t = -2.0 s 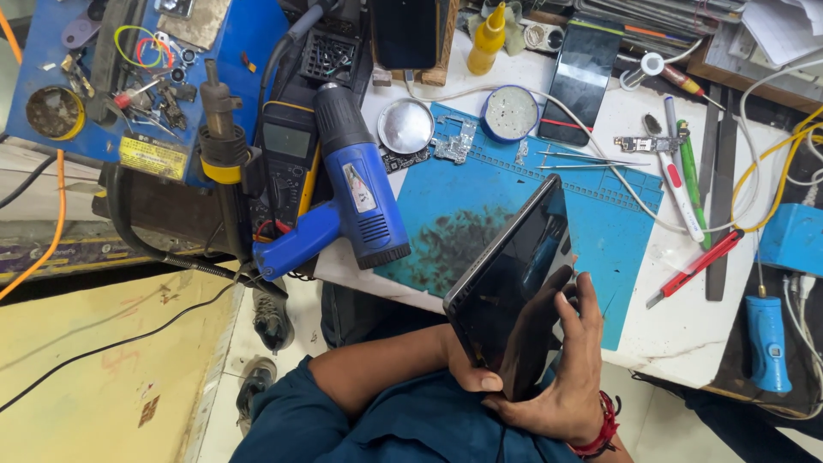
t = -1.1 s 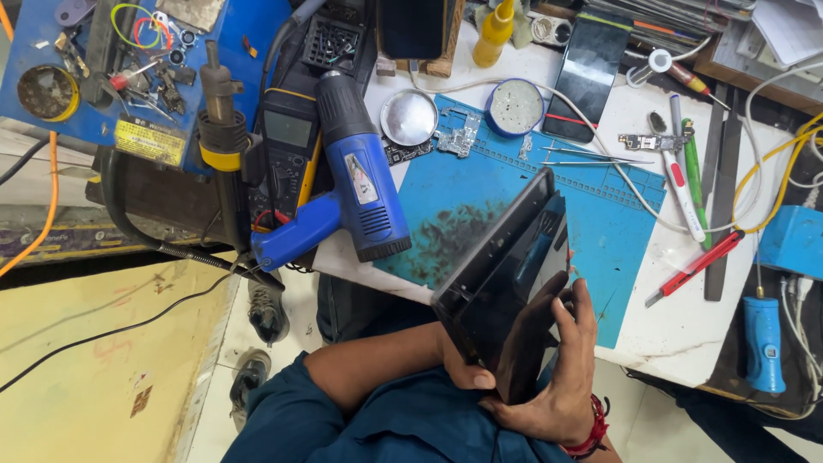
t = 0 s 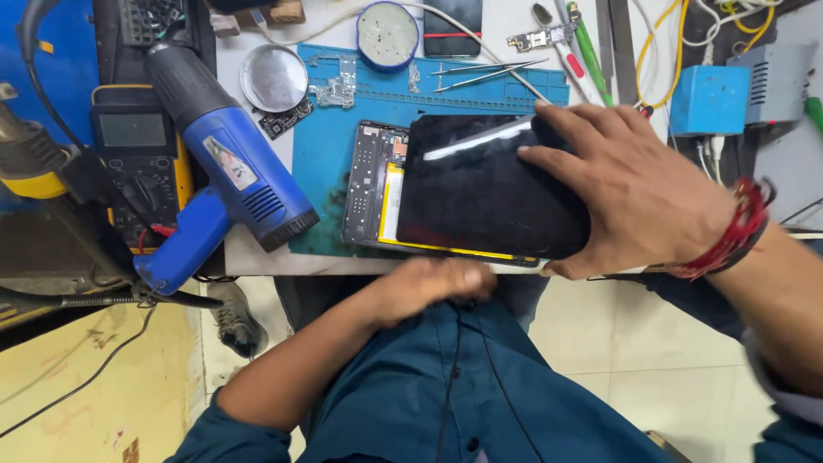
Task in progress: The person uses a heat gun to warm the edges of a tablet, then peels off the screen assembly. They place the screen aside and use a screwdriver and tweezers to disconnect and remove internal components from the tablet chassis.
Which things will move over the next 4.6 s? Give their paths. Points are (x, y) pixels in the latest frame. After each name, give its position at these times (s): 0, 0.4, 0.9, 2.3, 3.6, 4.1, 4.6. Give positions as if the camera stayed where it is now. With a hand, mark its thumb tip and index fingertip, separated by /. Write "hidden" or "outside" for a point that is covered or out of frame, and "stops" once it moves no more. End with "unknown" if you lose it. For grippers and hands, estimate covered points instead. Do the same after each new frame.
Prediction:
tablet screen assembly: (495, 184) (515, 188) (511, 174) (348, 234) (320, 223) (331, 216) (321, 215)
left hand: (478, 284)/(491, 274) (481, 293)/(451, 131) (489, 266)/(473, 89) (445, 289)/(444, 207) (374, 268)/(370, 250) (378, 263)/(384, 261) (357, 265)/(363, 260)
right hand: (561, 269)/(532, 147) (555, 279)/(517, 143) (569, 283)/(560, 100) (489, 239)/(507, 195) (429, 251)/(430, 189) (424, 258)/(439, 184) (435, 261)/(455, 195)

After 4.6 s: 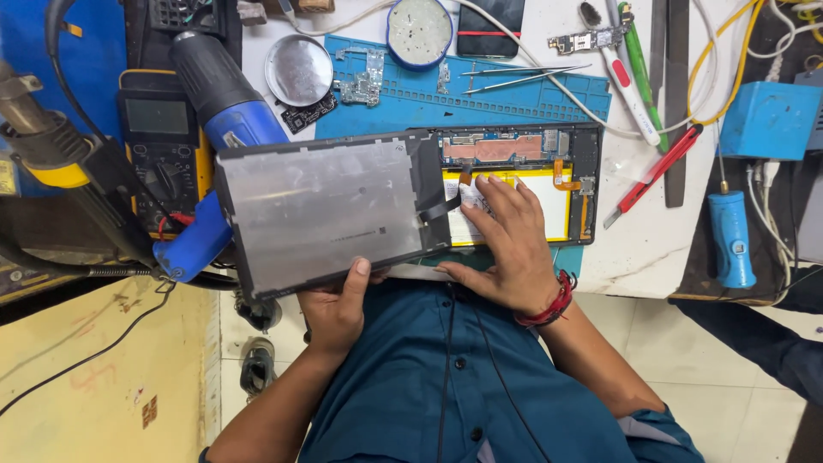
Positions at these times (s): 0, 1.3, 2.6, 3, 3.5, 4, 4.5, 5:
tablet screen assembly: (329, 212) (346, 226) (349, 227) stops
yellow and red screwdriver: hidden hidden hidden (498, 145) (478, 157) stops
left hand: (363, 264)/(369, 260) (390, 286)/(383, 273) (383, 283)/(380, 274) (389, 284)/(387, 273) (392, 283)/(390, 274) (393, 285)/(393, 275) stops
right hand: (441, 267)/(466, 202) (569, 205)/(604, 176) unknown

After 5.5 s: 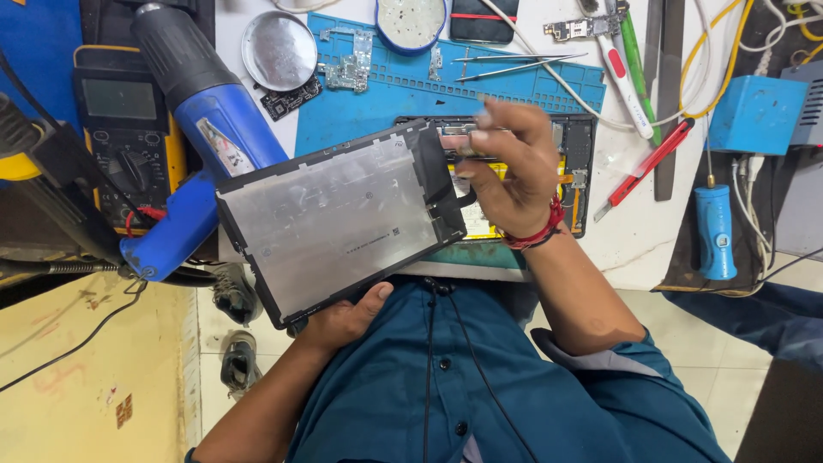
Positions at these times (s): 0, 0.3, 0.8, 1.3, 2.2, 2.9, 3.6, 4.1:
tablet screen assembly: (338, 221) (339, 221) (341, 225) (343, 227) (344, 224) (354, 230) (694, 92) (710, 49)
yellow and red screwdriver: (468, 144) (464, 147) (471, 140) (499, 108) (550, 49) stops
left hand: (384, 288)/(387, 278) (386, 287)/(388, 278) (389, 286)/(389, 275) (391, 285)/(389, 272) (390, 284)/(388, 270) (379, 288)/(382, 282) (415, 240)/(411, 200) (411, 228)/(401, 185)
right hand: (471, 156)/(474, 137) (470, 154)/(477, 140) (486, 141)/(482, 117) (547, 60)/(515, 25) (480, 150)/(475, 150) (514, 193)/(509, 170) (770, 150)/(749, 145) (817, 93)/(798, 87)

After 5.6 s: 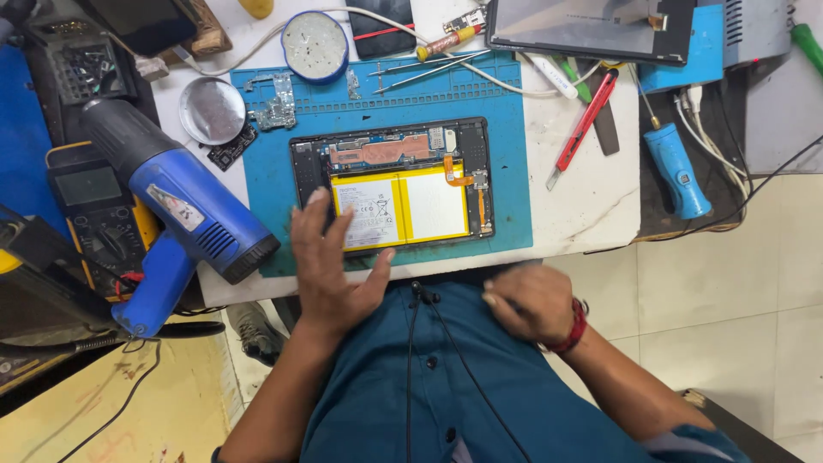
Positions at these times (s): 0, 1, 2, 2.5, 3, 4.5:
yellow and red screwdriver: (447, 42) hidden (463, 41) (479, 205) (520, 249) (518, 174)
workbench tool drawer: hidden (572, 275) (510, 272) hidden hidden hidden
left hand: (385, 250)/(346, 207) (386, 250)/(364, 221) (442, 45)/(437, 42) (476, 237)/(462, 221) (454, 264)/(446, 247) (454, 241)/(441, 220)
right hand: (491, 279)/(495, 269) (514, 333)/(531, 310) (508, 284)/(513, 269) (475, 239)/(483, 214) (513, 251)/(515, 238) (510, 176)/(527, 165)

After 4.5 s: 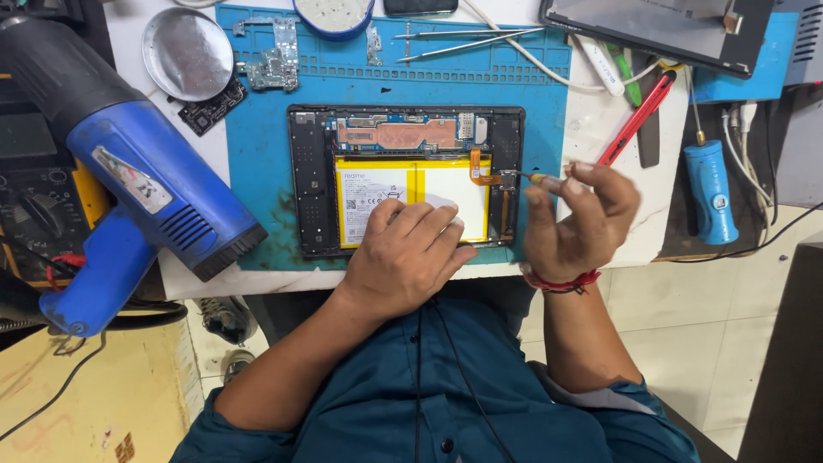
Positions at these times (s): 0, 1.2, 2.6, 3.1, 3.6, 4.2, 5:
yellow and red screwdriver: (553, 184) (595, 193) (602, 175) (614, 156) (572, 174) (561, 175) (525, 166)
left hand: (467, 251)/(456, 225) (468, 251)/(457, 225) (466, 258)/(453, 226) (442, 262)/(422, 128) (437, 257)/(390, 110) (467, 252)/(453, 205) (466, 251)/(449, 204)
right hand: (541, 184)/(570, 177) (585, 186)/(623, 166) (575, 169)/(584, 162) (603, 152)/(611, 138) (575, 179)/(634, 159) (563, 183)/(610, 167) (532, 168)/(538, 154)

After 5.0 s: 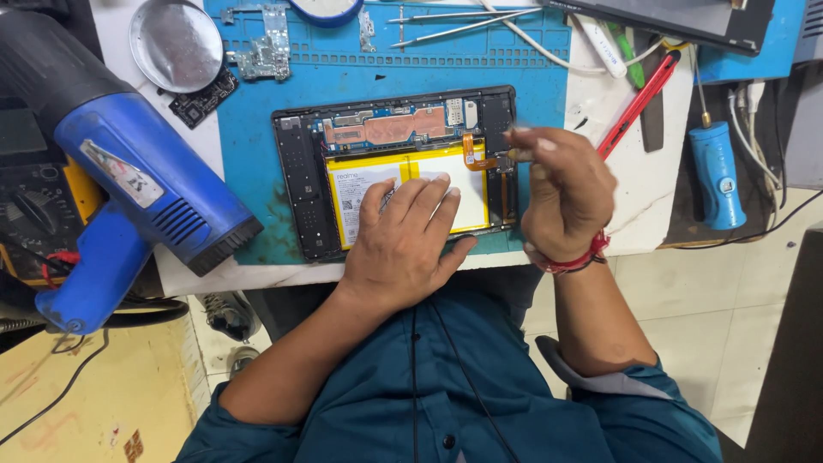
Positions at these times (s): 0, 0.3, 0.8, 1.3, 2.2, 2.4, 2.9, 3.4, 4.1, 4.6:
yellow and red screwdriver: (527, 153) (536, 139) (545, 143) (545, 139) (583, 132) (568, 161) (606, 118) (606, 118) (549, 235) (575, 173)
left hand: (469, 242)/(451, 194) (468, 242)/(451, 195) (471, 243)/(453, 194) (469, 244)/(452, 196) (475, 239)/(457, 188) (480, 209)/(473, 180) (457, 226)/(461, 204) (449, 234)/(453, 212) stops
right hand: (535, 155)/(541, 139) (538, 145)/(549, 119) (555, 144)/(578, 122) (551, 145)/(574, 122) (591, 144)/(629, 116) (585, 177)/(629, 149) (673, 218)/(725, 199) (671, 262)/(673, 237) (569, 238)/(558, 218) (576, 184)/(644, 165)

